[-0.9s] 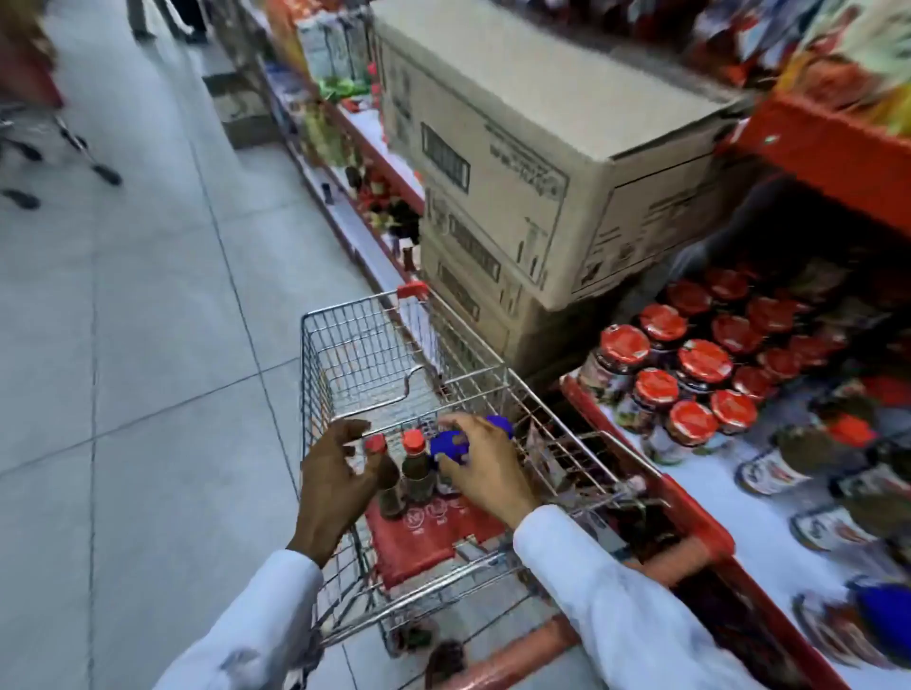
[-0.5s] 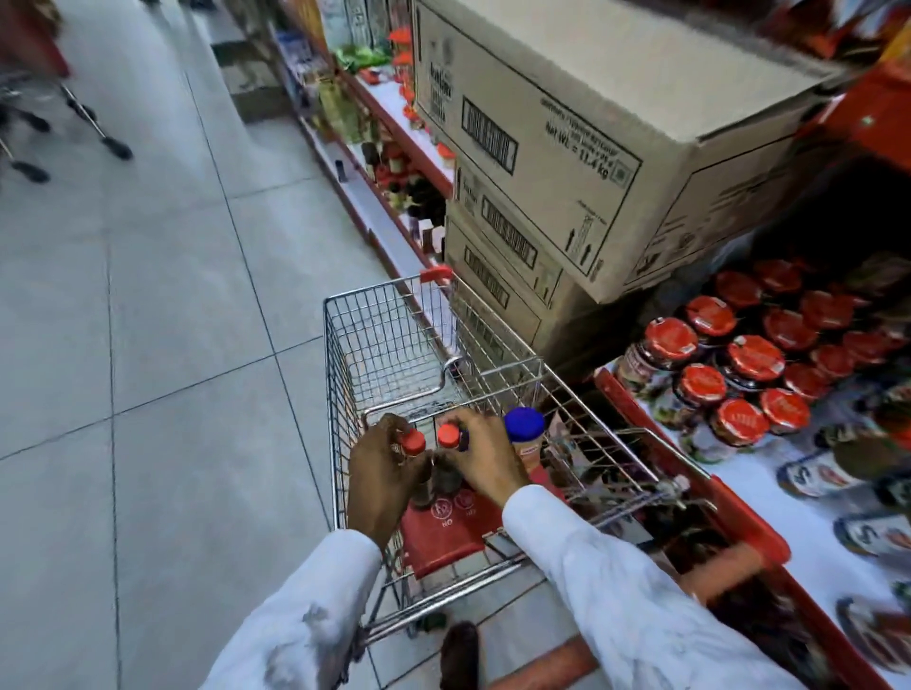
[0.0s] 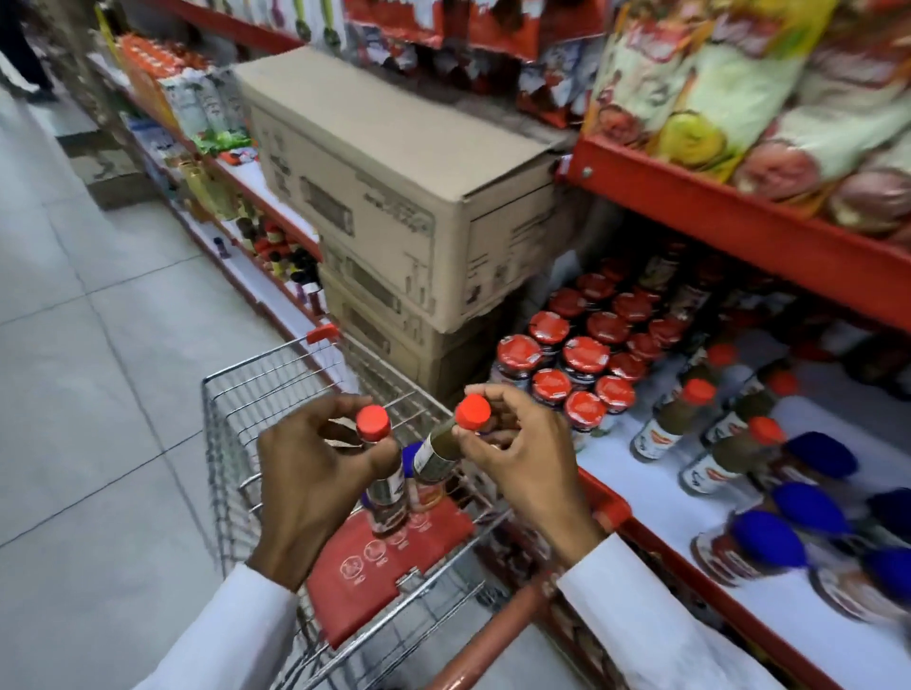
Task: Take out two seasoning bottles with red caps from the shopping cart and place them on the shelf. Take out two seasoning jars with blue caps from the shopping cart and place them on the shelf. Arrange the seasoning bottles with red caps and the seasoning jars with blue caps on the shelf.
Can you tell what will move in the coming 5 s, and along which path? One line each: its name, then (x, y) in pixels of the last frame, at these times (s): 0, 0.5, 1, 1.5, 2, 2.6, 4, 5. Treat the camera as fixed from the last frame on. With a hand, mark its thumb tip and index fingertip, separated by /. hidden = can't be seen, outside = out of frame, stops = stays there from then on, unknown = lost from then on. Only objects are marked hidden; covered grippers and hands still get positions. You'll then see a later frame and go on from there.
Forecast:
red-capped green sauce bottle: (382, 472) (656, 426) (659, 446) (649, 442) stops
red-capped green sauce bottle: (447, 442) (738, 460) (724, 485) (717, 486) stops
blue-capped dark seasoning jar: (420, 478) (420, 478) (420, 478) (420, 478) (383, 495) (385, 497) (860, 622) (856, 625)
blue-capped tan seasoning jar: (419, 469) (419, 469) (419, 469) (419, 469) (419, 469) (422, 473) outside outside
left hand: (393, 453)/(380, 414) (677, 409)/(677, 370) (681, 442)/(692, 417) (651, 429)/(648, 393) (383, 491)/(372, 474) (404, 503)/(379, 487) outside (713, 506)/(734, 493)
right hand: (459, 436)/(463, 398) (748, 448)/(780, 414) (738, 481)/(748, 455) (707, 459)/(726, 418) (457, 477)/(448, 447) (418, 491)/(419, 454) outside (839, 572)/(855, 542)

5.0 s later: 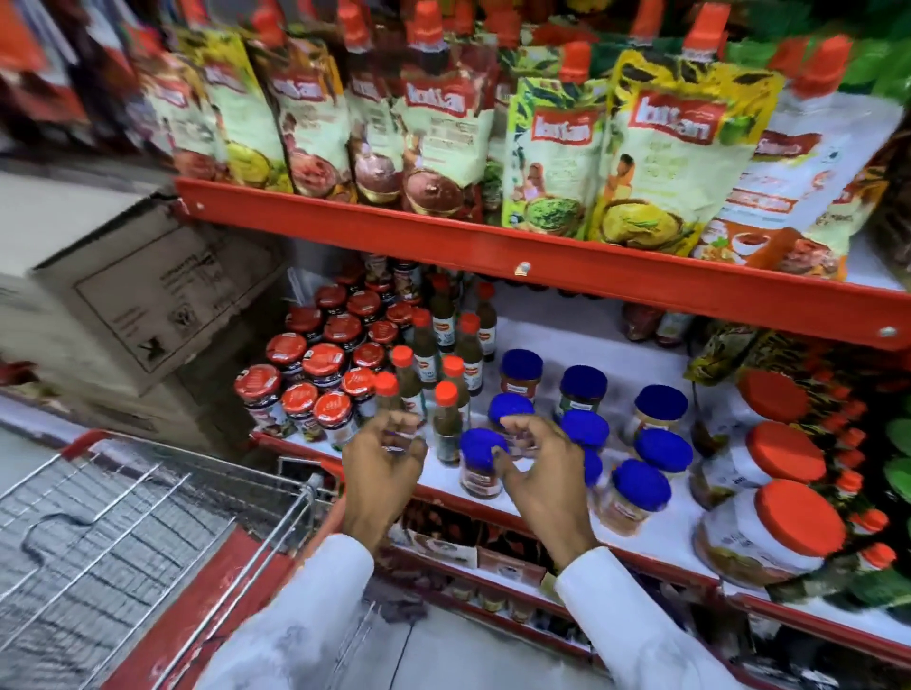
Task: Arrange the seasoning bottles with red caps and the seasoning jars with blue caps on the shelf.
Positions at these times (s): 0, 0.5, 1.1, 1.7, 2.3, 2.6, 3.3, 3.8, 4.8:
red-capped green sauce bottle: (390, 405) (395, 413) (395, 420) stops
left hand: (415, 445)/(419, 428) (405, 397)/(387, 394) (392, 411)/(393, 386) (399, 413)/(391, 398) (397, 412)/(394, 396) (397, 415)/(394, 397) (428, 421)/(442, 396) (571, 484)/(566, 466) (594, 502)/(581, 437)
right hand: (500, 453)/(503, 425) (432, 411)/(445, 399) (434, 429)/(432, 398) (431, 426)/(437, 407) (432, 428)/(434, 410) (432, 429)/(434, 408) (522, 470)/(530, 438) (598, 482)/(598, 443) (649, 503)/(651, 468)

